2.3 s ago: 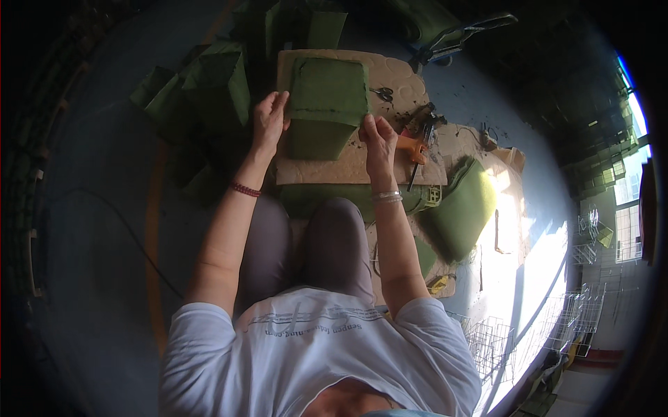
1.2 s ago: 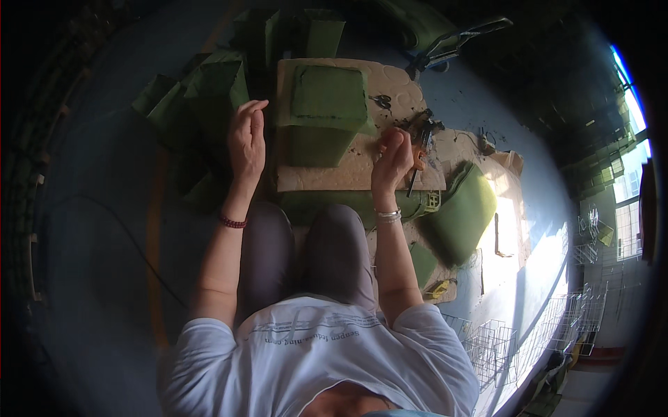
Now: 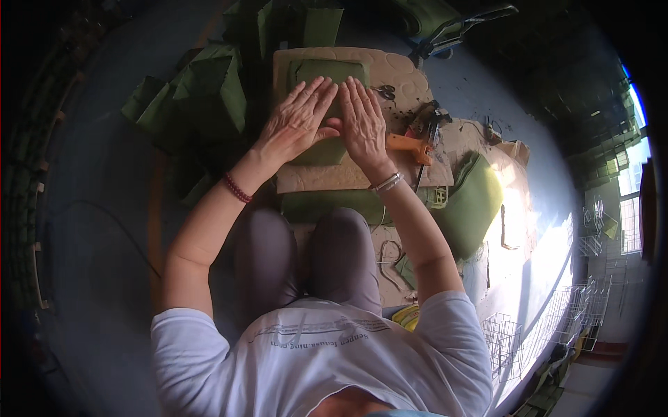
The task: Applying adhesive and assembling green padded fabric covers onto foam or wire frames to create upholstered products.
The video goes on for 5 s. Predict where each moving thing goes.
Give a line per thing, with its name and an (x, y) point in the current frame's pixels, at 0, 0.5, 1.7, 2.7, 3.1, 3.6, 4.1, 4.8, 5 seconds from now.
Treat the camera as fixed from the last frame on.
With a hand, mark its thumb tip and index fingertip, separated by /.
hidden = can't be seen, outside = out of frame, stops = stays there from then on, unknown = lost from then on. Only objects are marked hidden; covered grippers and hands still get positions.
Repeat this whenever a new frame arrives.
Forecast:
green fabric-covered wire basket: (324, 107) (325, 105) (324, 107) (323, 107) (335, 109) (345, 118) stops
left hand: (339, 128)/(334, 83) (346, 134)/(338, 79) (315, 120)/(307, 75) (298, 104)/(293, 64) (296, 64)/(294, 70) (305, 68)/(315, 66) (303, 80)/(301, 70) (312, 117)/(299, 90) (311, 123)/(300, 98)
right hand: (331, 117)/(345, 82) (330, 131)/(340, 96) (325, 133)/(360, 86) (307, 135)/(337, 90) (365, 106)/(365, 81) (397, 111)/(407, 93) (392, 129)/(414, 97) (365, 146)/(372, 120) (372, 143)/(370, 120)

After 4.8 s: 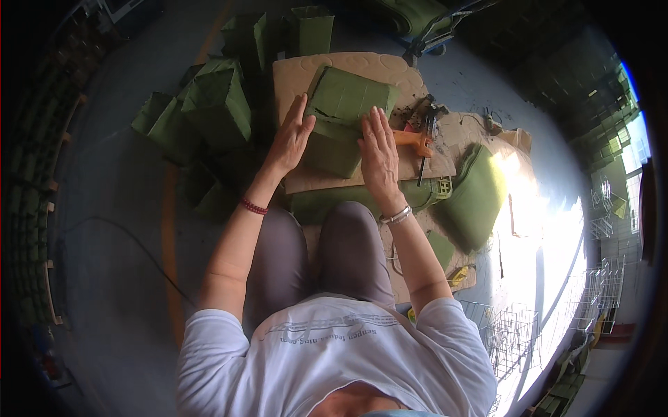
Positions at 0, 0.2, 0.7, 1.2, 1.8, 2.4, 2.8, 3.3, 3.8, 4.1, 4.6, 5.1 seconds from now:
green fabric-covered wire basket: (344, 117) (345, 117) (346, 116) (350, 117) (374, 125) (353, 122) (340, 124) (331, 126) (309, 97) (331, 93) (319, 93) (265, 108)
left hand: (311, 117)/(298, 95) (311, 123)/(299, 102) (305, 122)/(311, 123) (323, 128)/(318, 117) (314, 141)/(316, 145) (283, 129)/(292, 128) (260, 121)/(268, 118) (250, 114)/(253, 111) (240, 74)/(244, 76) (287, 51)/(280, 52) (292, 50)/(285, 53) (237, 65)/(232, 68)
right hand: (363, 141)/(367, 116) (369, 137)/(366, 116) (372, 140)/(371, 121) (380, 138)/(383, 120) (421, 153)/(423, 137) (404, 160)/(409, 143) (387, 169)/(388, 156) (375, 175)/(364, 164) (367, 185)/(358, 178) (373, 190)/(363, 185) (378, 195)/(370, 191) (374, 170)/(367, 165)

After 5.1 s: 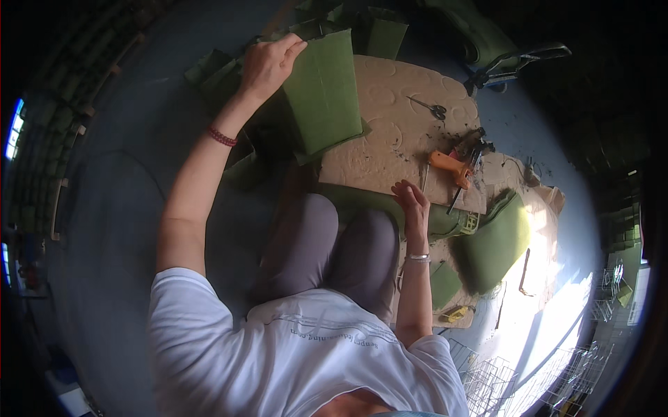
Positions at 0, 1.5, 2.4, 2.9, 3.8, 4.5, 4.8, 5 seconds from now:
green fabric-covered wire basket: (322, 94) (354, 127) (351, 108) (359, 128) (370, 129) (391, 135) (397, 130) (397, 126)
left hand: (305, 44)/(299, 45) (351, 123)/(341, 124) (314, 99)/(302, 102) (323, 137)/(311, 148) (341, 162)/(334, 169) (359, 162)/(350, 167) (367, 158)/(360, 161) (370, 146)/(359, 155)
right hand: (409, 186)/(403, 179) (394, 91)/(395, 94) (385, 90)/(386, 83) (362, 109)/(363, 102) (384, 176)/(375, 179) (406, 172)/(397, 171) (412, 164)/(405, 164) (415, 160)/(403, 158)

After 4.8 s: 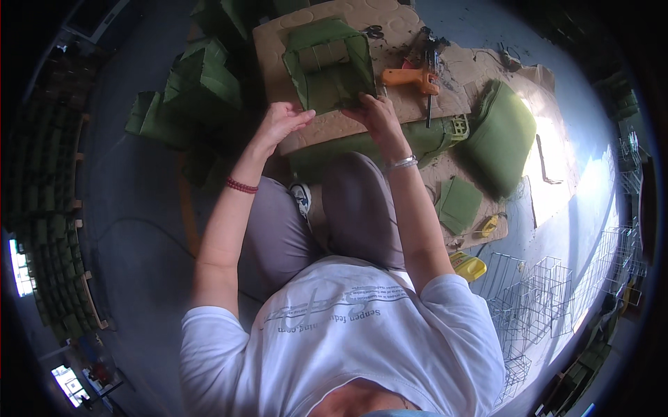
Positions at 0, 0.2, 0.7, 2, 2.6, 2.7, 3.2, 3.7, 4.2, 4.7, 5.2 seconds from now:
green fabric-covered wire basket: (329, 68) (327, 64) (329, 45) (297, 63) (185, 199) (191, 216) (175, 180) (184, 147) (175, 150) stops
left hand: (310, 110)/(308, 116) (310, 96)/(304, 110) (298, 73)/(298, 90) (265, 89)/(265, 103) (164, 222)/(170, 235) (163, 235)/(164, 248) (143, 189)/(149, 198) (148, 150)/(155, 157) (160, 155)/(154, 153) (167, 151)/(164, 150) (169, 145)/(167, 144)
right hand: (362, 93)/(357, 96) (362, 88)/(351, 91) (364, 62)/(369, 75) (329, 49)/(338, 56) (194, 179)/(207, 177) (221, 203)/(232, 197) (288, 142)/(289, 140) (311, 139)/(309, 138) (322, 139)/(319, 139) (314, 144)/(313, 143) (318, 149)/(317, 146)

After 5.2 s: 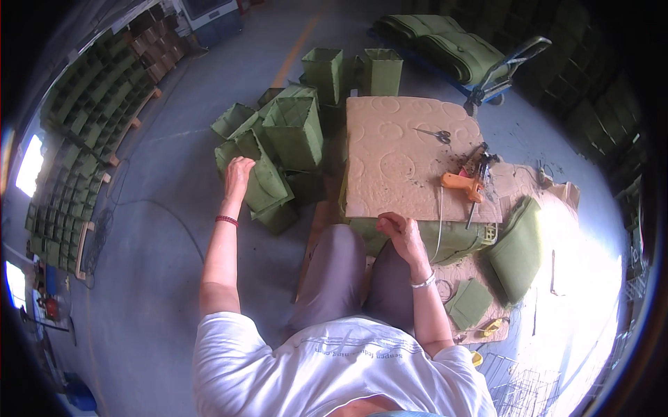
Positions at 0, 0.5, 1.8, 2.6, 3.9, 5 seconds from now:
green fabric-covered wire basket: (383, 72) (383, 72) (383, 72) (383, 72) (383, 72) (415, 139)
black-handled scissors: (436, 134) (436, 134) (436, 134) (436, 134) (434, 139) (483, 133)
left hand: (253, 163)/(251, 162) (282, 150)/(280, 148) (421, 204)/(421, 190) (429, 211)/(429, 200) (370, 60)/(363, 64) (384, 99)/(388, 98)
right hand: (383, 222)/(382, 219) (392, 219)/(388, 217) (459, 210)/(470, 198) (454, 227)/(456, 224) (444, 140)/(443, 138) (467, 152)/(469, 154)

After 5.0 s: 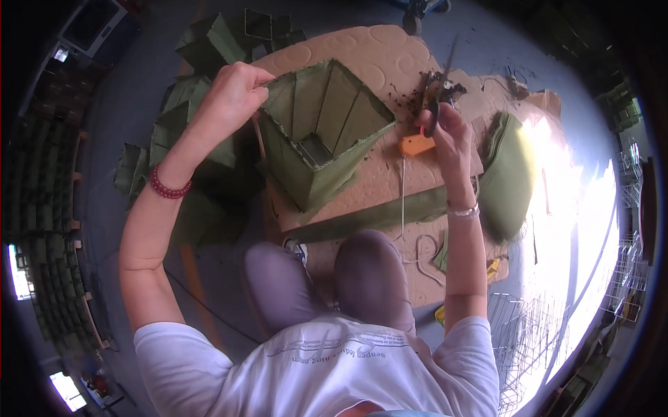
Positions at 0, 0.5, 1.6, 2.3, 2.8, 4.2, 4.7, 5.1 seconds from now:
green fabric-covered wire basket: (324, 133) (336, 157) (334, 157) (307, 165) (301, 167) stops
black-handled scissors: (443, 83) (413, 114) (407, 120) (376, 137) (367, 135) (360, 181) (362, 185) (360, 196)
left hand: (258, 83)/(268, 74) (312, 102)/(322, 86) (340, 101)/(344, 100) (321, 157)/(320, 144) (327, 162)/(318, 159) (324, 193)/(320, 193) (323, 194)/(319, 196) (327, 205)/(316, 211)
right hand: (421, 116)/(424, 115) (403, 140)/(406, 137) (396, 142)/(398, 142) (375, 163)/(379, 159) (369, 158)/(377, 157) (381, 161)/(406, 201) (380, 177)/(401, 206) (378, 187)/(402, 220)

